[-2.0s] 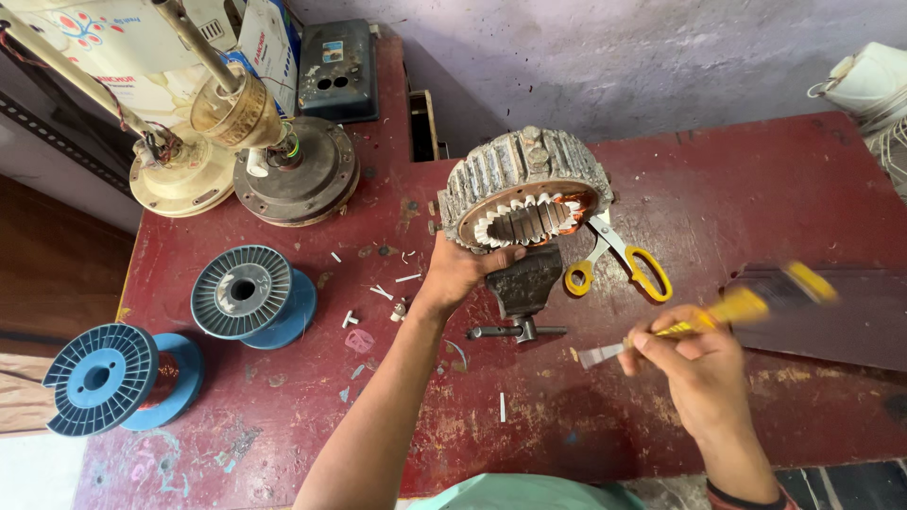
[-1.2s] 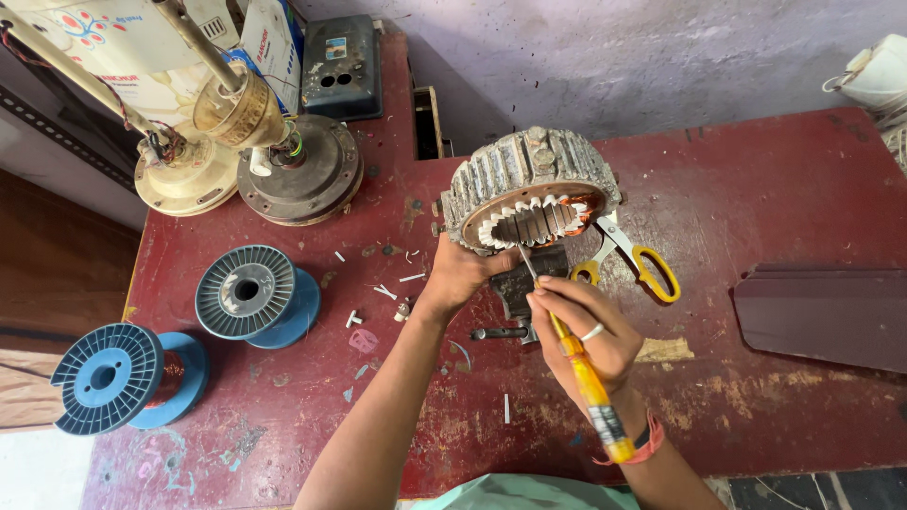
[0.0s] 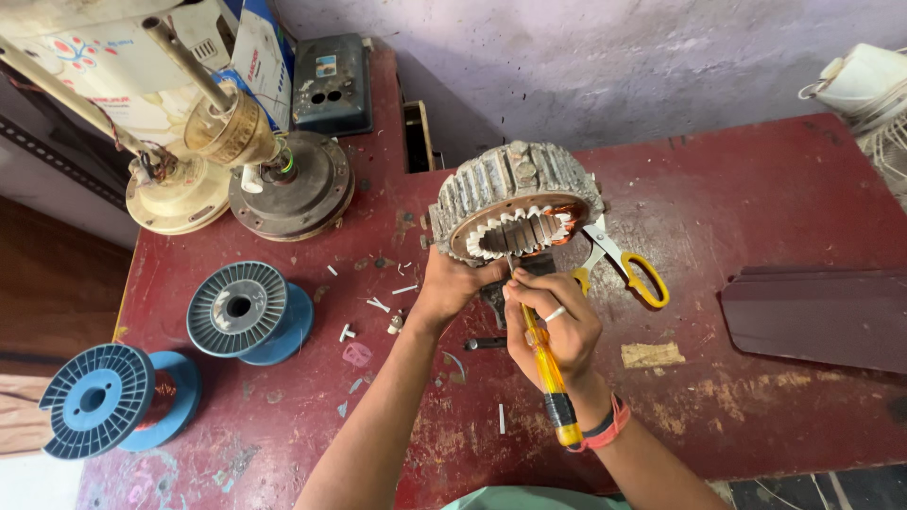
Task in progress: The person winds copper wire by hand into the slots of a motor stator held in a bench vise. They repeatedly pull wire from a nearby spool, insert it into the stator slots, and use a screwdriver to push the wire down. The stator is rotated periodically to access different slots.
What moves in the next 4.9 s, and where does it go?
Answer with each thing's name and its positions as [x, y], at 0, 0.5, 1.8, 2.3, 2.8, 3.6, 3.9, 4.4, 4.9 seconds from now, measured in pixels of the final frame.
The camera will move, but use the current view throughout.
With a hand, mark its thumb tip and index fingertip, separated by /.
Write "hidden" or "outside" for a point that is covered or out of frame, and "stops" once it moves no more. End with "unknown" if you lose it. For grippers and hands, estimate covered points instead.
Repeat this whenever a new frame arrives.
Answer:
yellow-handled screwdriver: [546, 366] [601, 386] [562, 354] [558, 342] [566, 354] [651, 343] [642, 336] [623, 323] [601, 307]
thin copper wire strand: hidden hidden hidden hidden hidden hidden [543, 264] [552, 283] [555, 317]
right hand: [511, 296]/[516, 290] [556, 312]/[558, 309] [539, 286]/[536, 279] [530, 279]/[531, 271] [534, 287]/[535, 281] [629, 317]/[649, 302] [540, 278]/[551, 259] [562, 308]/[556, 314] [559, 341]/[566, 313]

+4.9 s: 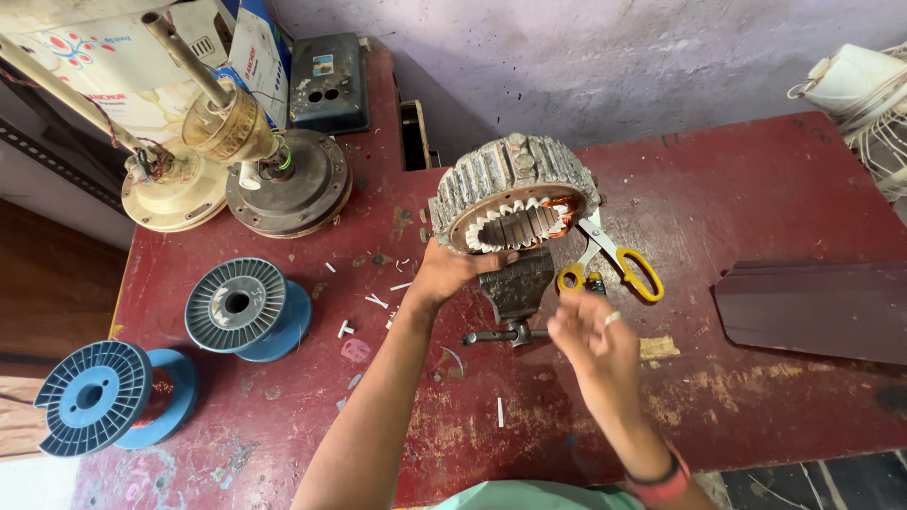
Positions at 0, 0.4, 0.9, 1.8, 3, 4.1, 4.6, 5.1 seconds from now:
thin copper wire strand: [551, 305] [543, 264] [557, 303] [541, 254] [538, 318] [534, 331] [519, 276] [537, 257]
left hand: [513, 260]/[505, 217] [512, 259]/[503, 220] [513, 261]/[506, 217] [514, 261]/[508, 223] [501, 310]/[501, 298] [540, 301]/[539, 282] [527, 286]/[524, 275] [350, 327]/[329, 306]
right hand: [555, 328]/[562, 300] [551, 282]/[547, 280] [565, 341]/[563, 324] [546, 266]/[539, 263] [532, 411]/[533, 406] [535, 404]/[530, 396] [534, 266]/[541, 256] [549, 328]/[573, 296]

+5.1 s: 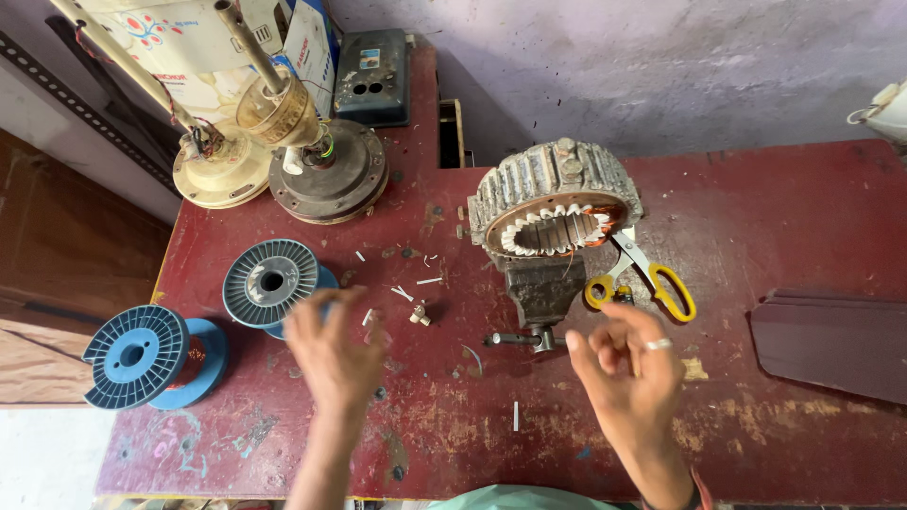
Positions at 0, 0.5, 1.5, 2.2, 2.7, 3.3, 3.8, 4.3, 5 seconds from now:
blue wire spool with grey ribbed top: [278, 286] [289, 294] [206, 284] [238, 286] [254, 291] stops
thin copper wire strand: [568, 266] [564, 276] [592, 346] [603, 346] [590, 323] [570, 286] [580, 286] [586, 312] [578, 308]
left hand: [375, 316]/[358, 293] [290, 288]/[277, 250] [186, 285]/[164, 262] [270, 297]/[249, 251] [363, 309]/[309, 233] [539, 268]/[539, 216] [546, 267]/[547, 225] [548, 266]/[546, 231] [570, 345]/[581, 309]
right hand: [573, 339]/[602, 309] [513, 427]/[516, 410] [735, 397]/[712, 417] [706, 437]/[734, 458] [704, 446]/[697, 401] [552, 335]/[557, 301] [595, 334]/[582, 326] [610, 382]/[588, 386] [592, 398]/[576, 397]

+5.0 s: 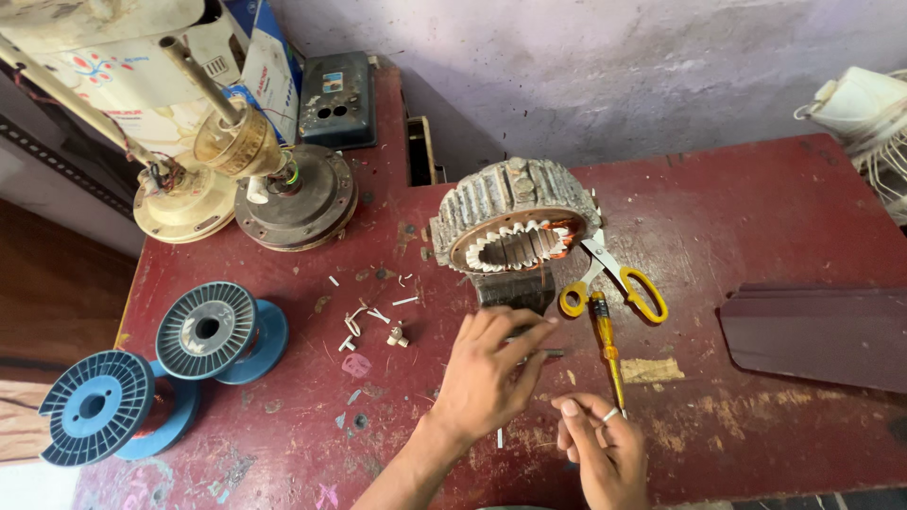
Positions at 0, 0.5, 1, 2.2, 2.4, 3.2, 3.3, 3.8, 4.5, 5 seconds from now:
thin copper wire strand: [547, 319] [547, 312] [517, 261] [531, 268] [536, 268] [549, 280] [549, 281] [551, 286] [554, 293] [539, 265]
left hand: [540, 358]/[547, 321] [539, 334]/[541, 313] [405, 241]/[425, 229] [466, 177]/[493, 198] [471, 174]/[504, 190] [475, 202]/[494, 189] [473, 199]/[494, 188] [463, 179]/[498, 183] [465, 186]/[489, 180] [442, 268]/[457, 203]
right hand: [569, 408]/[554, 408] [569, 345]/[566, 336] [526, 245]/[532, 238] [529, 282]/[538, 272] [536, 281]/[538, 280] [551, 298]/[553, 314] [551, 300]/[552, 313] [558, 307]/[560, 328] [562, 327]/[560, 348] [546, 275]/[553, 279]

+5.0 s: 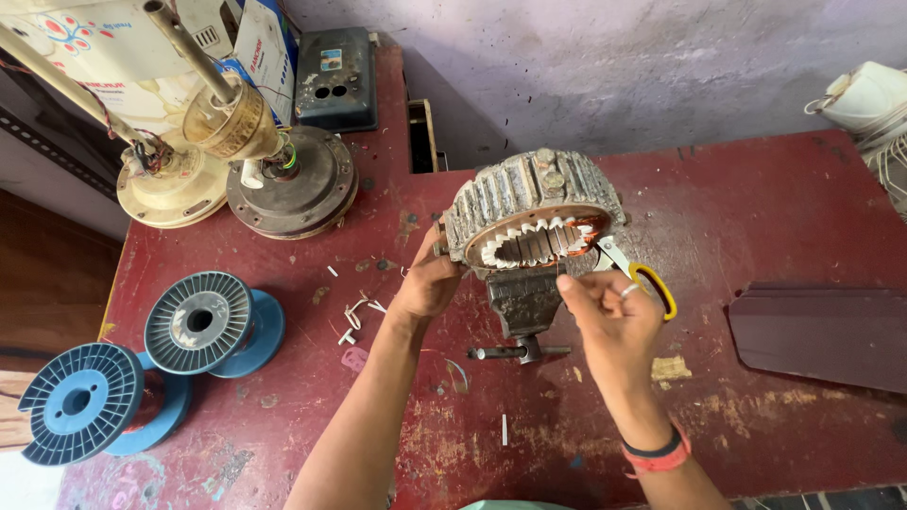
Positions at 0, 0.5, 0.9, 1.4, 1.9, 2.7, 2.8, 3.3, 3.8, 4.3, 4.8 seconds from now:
thin copper wire strand: [558, 269] [541, 262] [548, 269] [559, 267] [546, 266] [559, 268] [562, 277] [569, 269] [540, 267] [564, 269] [568, 275]
left hand: [454, 268]/[471, 199] [519, 288]/[514, 239] [538, 276]/[527, 241] [535, 277]/[528, 238] [536, 276]/[527, 240] [538, 279]/[527, 243] [538, 278]/[527, 242] [541, 276]/[529, 232] [535, 272]/[525, 232] [537, 276]/[525, 235] [537, 275]/[525, 228]
right hand: [566, 280]/[572, 285] [542, 265]/[542, 272] [554, 271]/[553, 277] [567, 272]/[592, 265] [550, 270]/[565, 267] [564, 278]/[563, 283] [564, 288]/[563, 296] [574, 262]/[554, 208] [549, 271]/[552, 212] [575, 269]/[598, 163] [581, 273]/[577, 181]

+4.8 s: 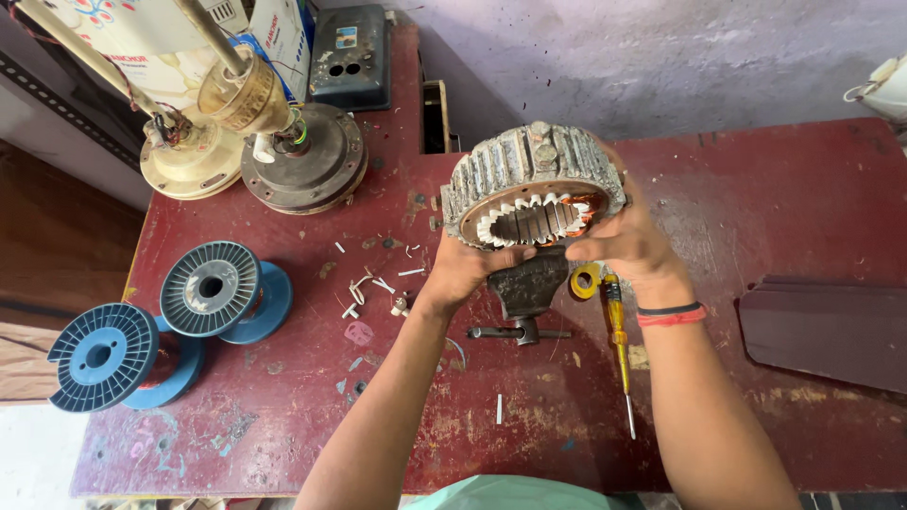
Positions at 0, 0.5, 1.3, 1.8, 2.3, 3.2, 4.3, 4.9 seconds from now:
thin copper wire strand: [563, 255] [544, 254] [561, 301] [546, 287] [557, 301] [555, 302] [553, 324] [553, 270]
left hand: [532, 255]/[522, 205] [532, 256]/[526, 213] [531, 261]/[524, 218] [531, 262]/[526, 221] [532, 265]/[526, 221] [534, 264]/[528, 218] [541, 323]/[543, 306] [382, 220]/[419, 209]
right hand: [575, 253]/[578, 157] [550, 258]/[548, 199] [568, 355]/[569, 363] [554, 287]/[565, 272] [539, 450]/[543, 448] [540, 440]/[545, 442] [573, 347]/[575, 345] [581, 261]/[588, 255]

